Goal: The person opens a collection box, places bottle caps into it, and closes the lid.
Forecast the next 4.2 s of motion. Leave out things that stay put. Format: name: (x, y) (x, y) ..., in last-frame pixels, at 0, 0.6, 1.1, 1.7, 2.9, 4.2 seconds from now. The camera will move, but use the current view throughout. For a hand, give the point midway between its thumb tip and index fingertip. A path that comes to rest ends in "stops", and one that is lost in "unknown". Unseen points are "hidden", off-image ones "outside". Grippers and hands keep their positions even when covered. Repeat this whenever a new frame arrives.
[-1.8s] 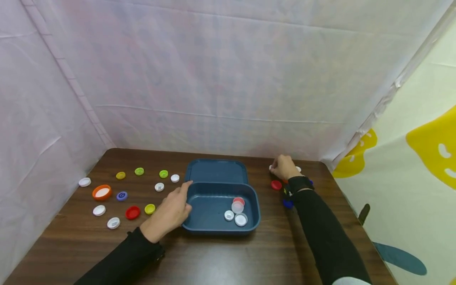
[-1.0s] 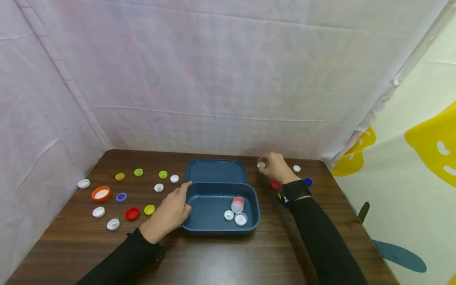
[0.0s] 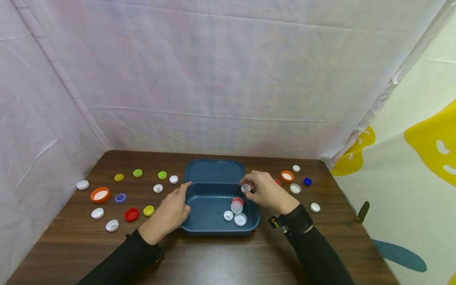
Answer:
small white bottle cap: (246, 188) (241, 210) (241, 218) stops
right hand: (240, 189) (236, 209) (236, 206) (240, 197) (266, 178) (270, 185)

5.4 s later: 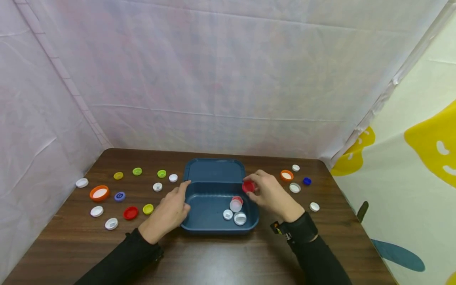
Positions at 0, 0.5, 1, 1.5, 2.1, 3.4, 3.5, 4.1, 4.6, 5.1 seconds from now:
red bottle cap: (249, 186) (233, 208) (229, 213) stops
large orange cap with white liner: (286, 176) (286, 176) (286, 176) (286, 176) (286, 176) (286, 175) (286, 175) (283, 179) (281, 179) (268, 178)
right hand: (244, 188) (229, 210) (229, 208) (235, 197) (257, 177) (279, 175) (279, 175) (278, 177) (276, 177) (262, 177)

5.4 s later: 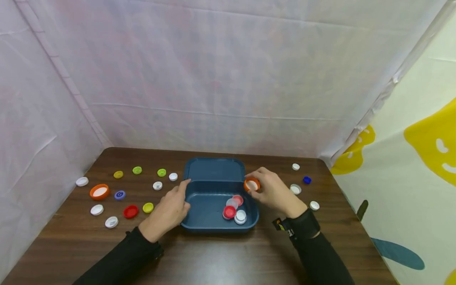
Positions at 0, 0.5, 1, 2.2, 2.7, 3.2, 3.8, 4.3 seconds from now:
large orange cap with white liner: (252, 184) (227, 212) (218, 221) stops
right hand: (246, 185) (222, 214) (222, 212) (243, 185) (265, 171) (282, 165) (286, 167) (286, 169)

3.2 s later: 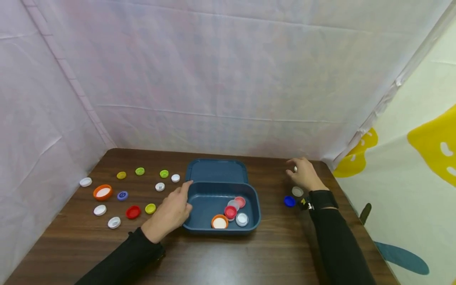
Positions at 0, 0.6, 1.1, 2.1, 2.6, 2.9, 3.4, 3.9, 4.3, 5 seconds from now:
small white bottle cap: (296, 169) (296, 169) (294, 172) (274, 171) (251, 182) (241, 200) (234, 226) stops
right hand: (284, 167) (288, 169) (288, 172) (269, 171) (245, 183) (234, 203) (231, 213) (236, 203) (249, 190) (276, 181)

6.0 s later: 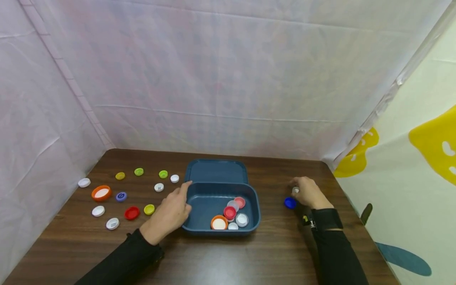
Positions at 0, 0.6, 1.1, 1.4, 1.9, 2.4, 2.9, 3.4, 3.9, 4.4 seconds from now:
translucent white bottle cap: (296, 191) (294, 189) (284, 185) (273, 185) (246, 203) (240, 218) stops
right hand: (289, 189) (288, 188) (277, 184) (266, 184) (240, 203) (232, 214) (236, 208) (246, 195) (272, 179) (294, 179)

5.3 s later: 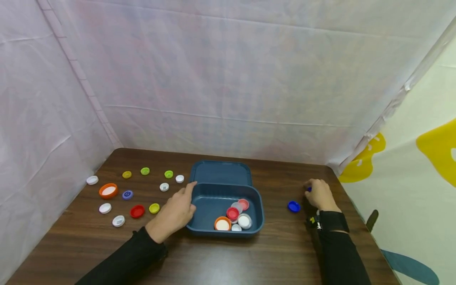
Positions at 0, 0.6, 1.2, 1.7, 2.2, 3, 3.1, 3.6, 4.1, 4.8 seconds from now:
small dark blue bottle cap: (309, 188) (297, 183) (264, 190) (249, 212) stops
wide blue bottle cap: (294, 207) (294, 207) (294, 207) (294, 207) (294, 207) (294, 207) (294, 207) (292, 205) (288, 201) (253, 202)
right hand: (304, 189) (290, 183) (258, 191) (246, 200) (250, 197) (279, 192) (283, 195) (284, 205) (281, 201) (247, 203)

